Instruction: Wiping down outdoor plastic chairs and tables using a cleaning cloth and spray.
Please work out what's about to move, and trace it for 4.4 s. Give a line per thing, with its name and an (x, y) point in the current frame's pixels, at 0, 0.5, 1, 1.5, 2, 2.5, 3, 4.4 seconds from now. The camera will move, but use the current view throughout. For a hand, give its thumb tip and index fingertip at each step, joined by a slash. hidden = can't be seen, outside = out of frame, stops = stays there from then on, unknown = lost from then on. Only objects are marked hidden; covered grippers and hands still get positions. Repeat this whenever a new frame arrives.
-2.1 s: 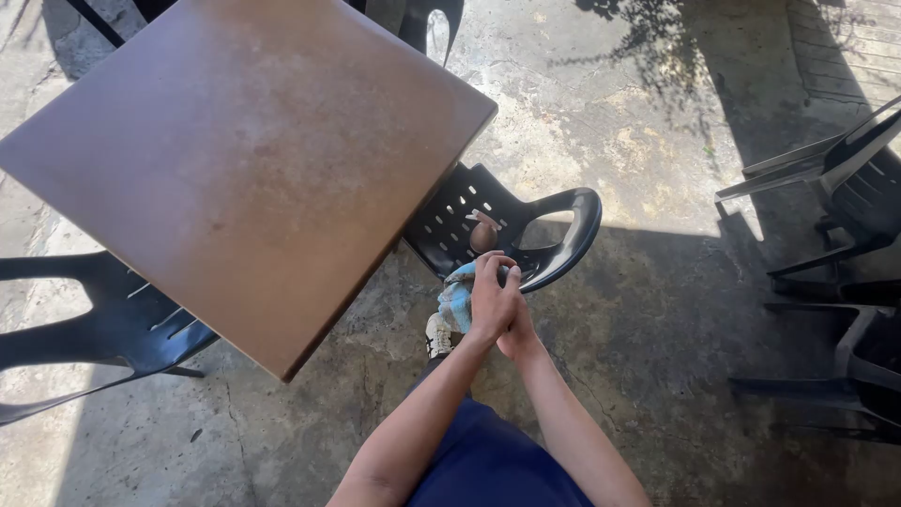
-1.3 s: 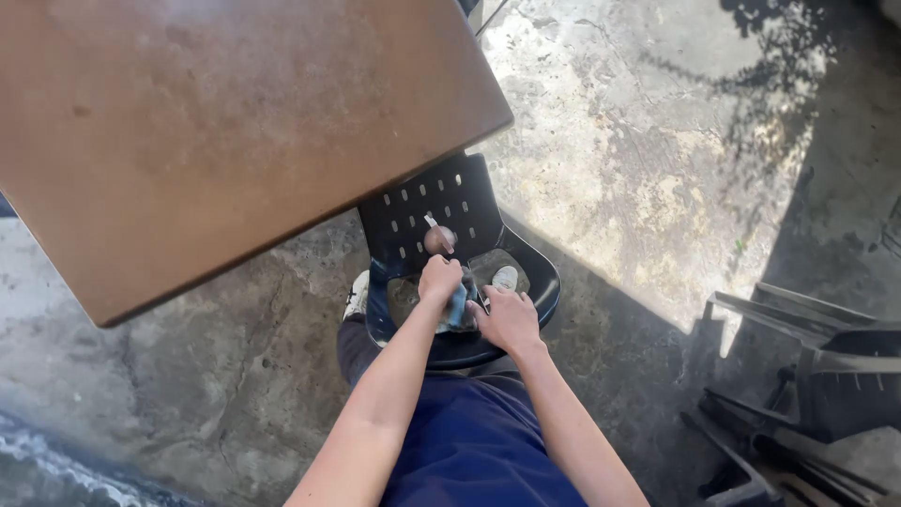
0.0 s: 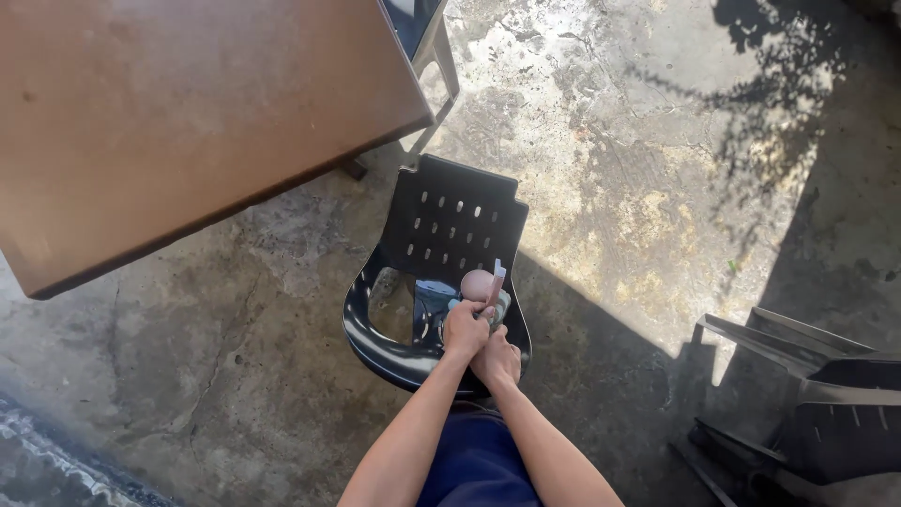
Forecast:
black plastic chair with perforated seat: (442, 270) (481, 239) (489, 239) stops
pink spray bottle: (480, 287) (516, 292) (578, 284) (655, 289) (729, 284) (685, 196) (687, 186) (640, 141)
blue and grey striped cloth: (486, 307) (493, 304) (521, 272) (685, 328) (712, 321) (687, 239) (674, 231) (634, 178)
left hand: (488, 307)/(485, 308) (531, 316)/(536, 323) (578, 308)/(579, 319) (661, 270)/(646, 288) (697, 266)/(706, 295) (667, 201)/(663, 214) (674, 192)/(659, 208) (638, 122)/(616, 154)
right hand: (476, 345)/(493, 339) (517, 320)/(547, 299) (547, 288)/(583, 259) (647, 303)/(627, 269) (725, 316)/(684, 257) (667, 216)/(643, 209) (662, 199)/(648, 196) (628, 162)/(599, 163)

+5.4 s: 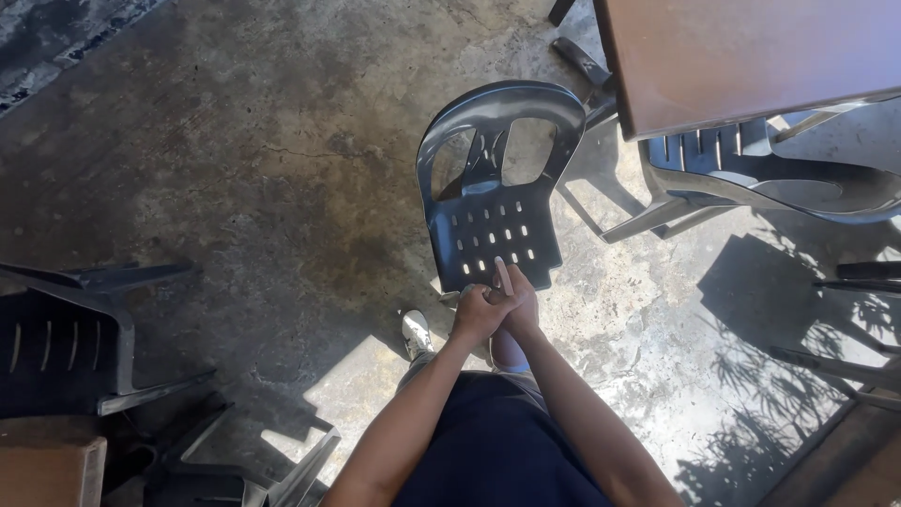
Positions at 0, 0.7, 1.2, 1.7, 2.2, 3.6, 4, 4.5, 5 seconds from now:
pink spray bottle: (507, 317) (547, 314) (607, 311) (623, 301) (588, 270) (683, 89) (665, 88) (658, 92) (658, 92)
blue and grey striped cloth: (491, 299) (528, 333) (608, 343) (617, 331) (558, 272) (626, 98) (578, 131) (546, 152) (488, 268)
left hand: (520, 303)/(495, 302) (558, 294)/(531, 293) (618, 291)/(590, 304) (634, 285)/(611, 303) (610, 270)/(576, 265) (639, 99)/(610, 83) (586, 116)/(578, 117) (534, 153)/(559, 146) (485, 225)/(494, 236)
right hand: (494, 292)/(498, 286) (534, 296)/(538, 290) (592, 306)/(593, 295) (612, 291)/(604, 275) (583, 259)/(580, 233) (679, 50)/(710, 63) (651, 85)/(662, 113) (555, 137)/(550, 143) (492, 282)/(508, 281)

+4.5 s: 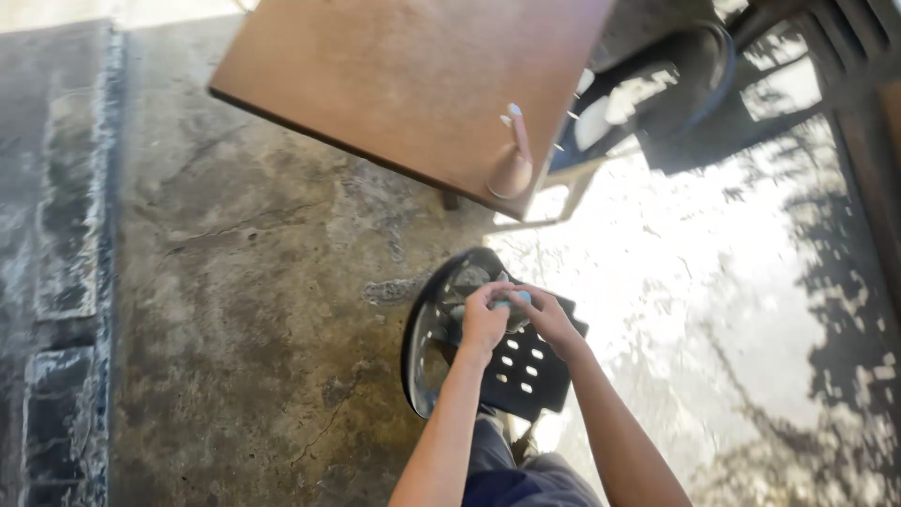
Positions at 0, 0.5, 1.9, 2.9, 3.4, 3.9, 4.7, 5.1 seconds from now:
blue and grey striped cloth: (512, 304) (570, 402) (547, 304) (492, 330) (497, 350) (563, 329) (561, 365) (537, 378)
left hand: (506, 313)/(513, 287) (531, 382)/(542, 375) (535, 312)/(538, 289) (478, 355)/(476, 341) (504, 304)/(502, 295) (519, 334)/(523, 314) (522, 333)/(523, 312) (526, 348)/(525, 314)
right hand: (509, 296)/(505, 292) (583, 403)/(590, 388) (540, 316)/(545, 296) (468, 348)/(472, 326) (473, 350)/(475, 341) (536, 328)/(549, 312) (522, 370)/(549, 360) (519, 389)/(532, 368)

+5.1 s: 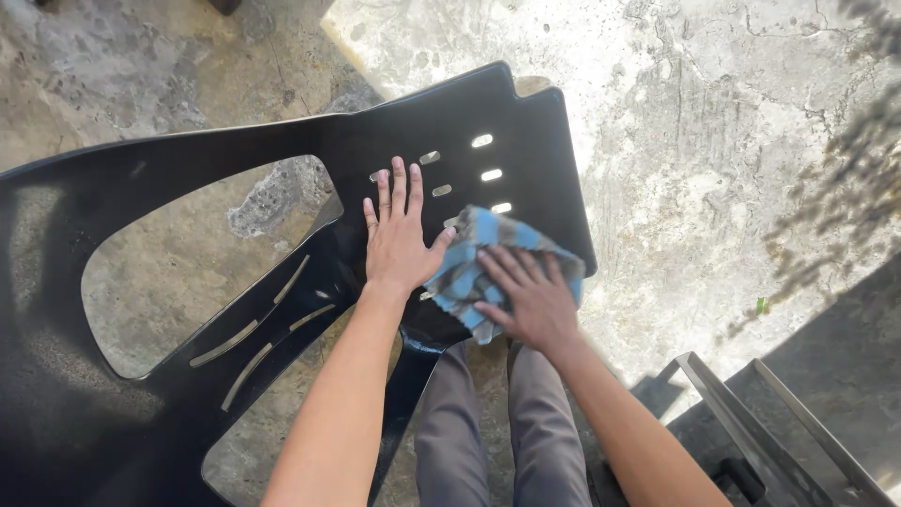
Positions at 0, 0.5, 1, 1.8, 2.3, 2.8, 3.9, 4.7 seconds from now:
blue and grey striped cloth: (500, 268) (542, 256) (532, 311) (536, 194) (471, 176) (500, 191) (528, 271) (480, 273)
left hand: (452, 231)/(415, 168) (474, 261)/(460, 198) (461, 309)/(450, 261) (494, 341)/(456, 267) (495, 341)/(456, 266) (490, 343)/(456, 266) (480, 336)/(438, 331) (477, 334)/(447, 339)
right hand: (477, 307)/(483, 253) (534, 268)/(577, 245) (541, 319)/(576, 304) (535, 193)/(551, 165) (412, 203)/(421, 148) (513, 222)/(535, 145) (521, 326)/(493, 271) (483, 291)/(442, 261)

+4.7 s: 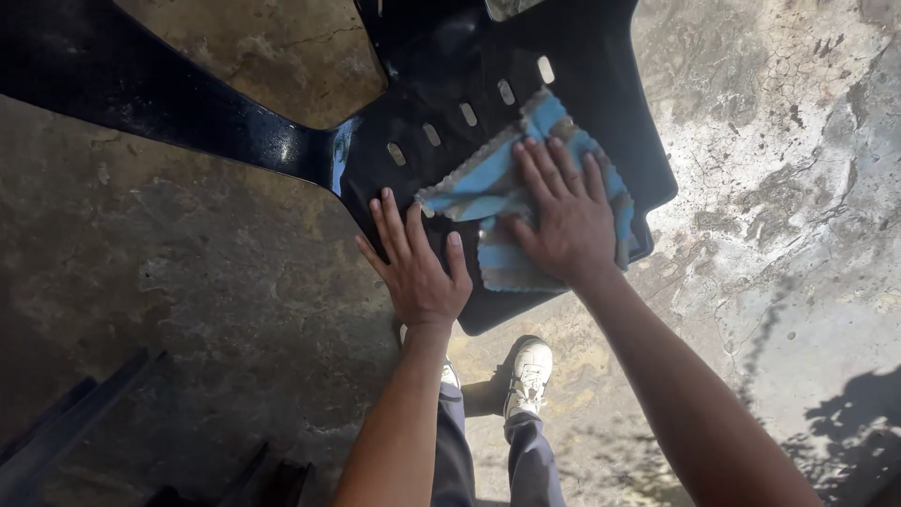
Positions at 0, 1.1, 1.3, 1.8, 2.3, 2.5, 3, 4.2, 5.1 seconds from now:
blue and grey striped cloth: (528, 197) (430, 187) (430, 210) (652, 304) (491, 303) (529, 375) outside outside outside
left hand: (455, 235)/(417, 206) (388, 242)/(343, 223) (384, 242)/(350, 222) (450, 345)/(490, 325) unknown
right hand: (505, 213)/(519, 147) (383, 225)/(383, 170) (386, 246)/(393, 194) (638, 306)/(627, 287) (508, 330)/(492, 304) (536, 411)/(496, 333) outside outside/(658, 505) (799, 424)/outside

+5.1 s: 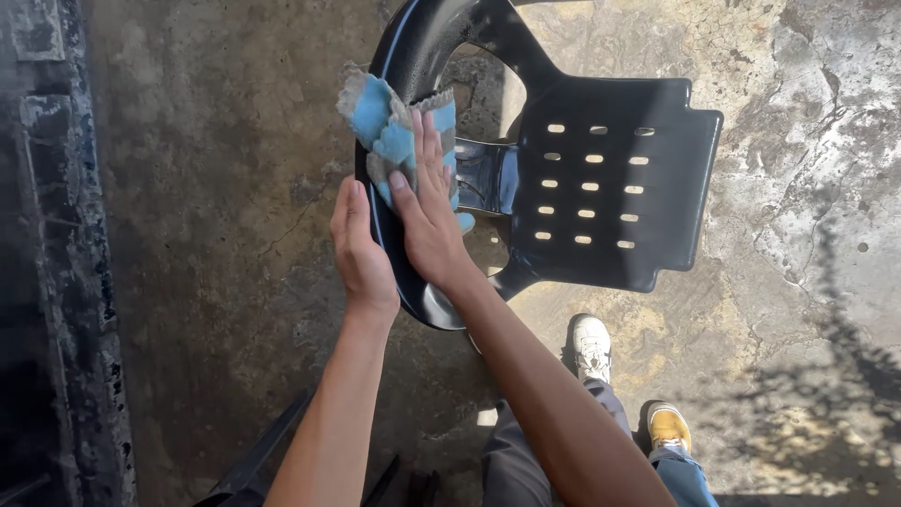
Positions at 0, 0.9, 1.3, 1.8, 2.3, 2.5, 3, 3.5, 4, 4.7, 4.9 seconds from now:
blue and grey striped cloth: (405, 141) (411, 65) (511, 62) (469, 33) (440, 55) (447, 33) (493, 37) (494, 43) (493, 57) (500, 87) (517, 98)
left hand: (359, 170)/(369, 164) (372, 80)/(399, 137) (410, 91)/(409, 106) (401, 93)/(405, 84) (399, 98)/(403, 85) (395, 98)/(397, 91) (403, 92)/(406, 98) (405, 88)/(407, 92) (403, 88)/(401, 77) (403, 69)/(399, 81) (414, 78)/(406, 91)
right hand: (395, 184)/(409, 124) (403, 78)/(418, 8) (515, 49)/(528, 57) (475, 56)/(499, 16) (410, 34)/(390, 20) (466, 34)/outside (493, 23)/(515, 54) (437, 19)/(449, 50) (448, 37)/(445, 43) (475, 70)/(478, 51) (544, 71)/(555, 86)

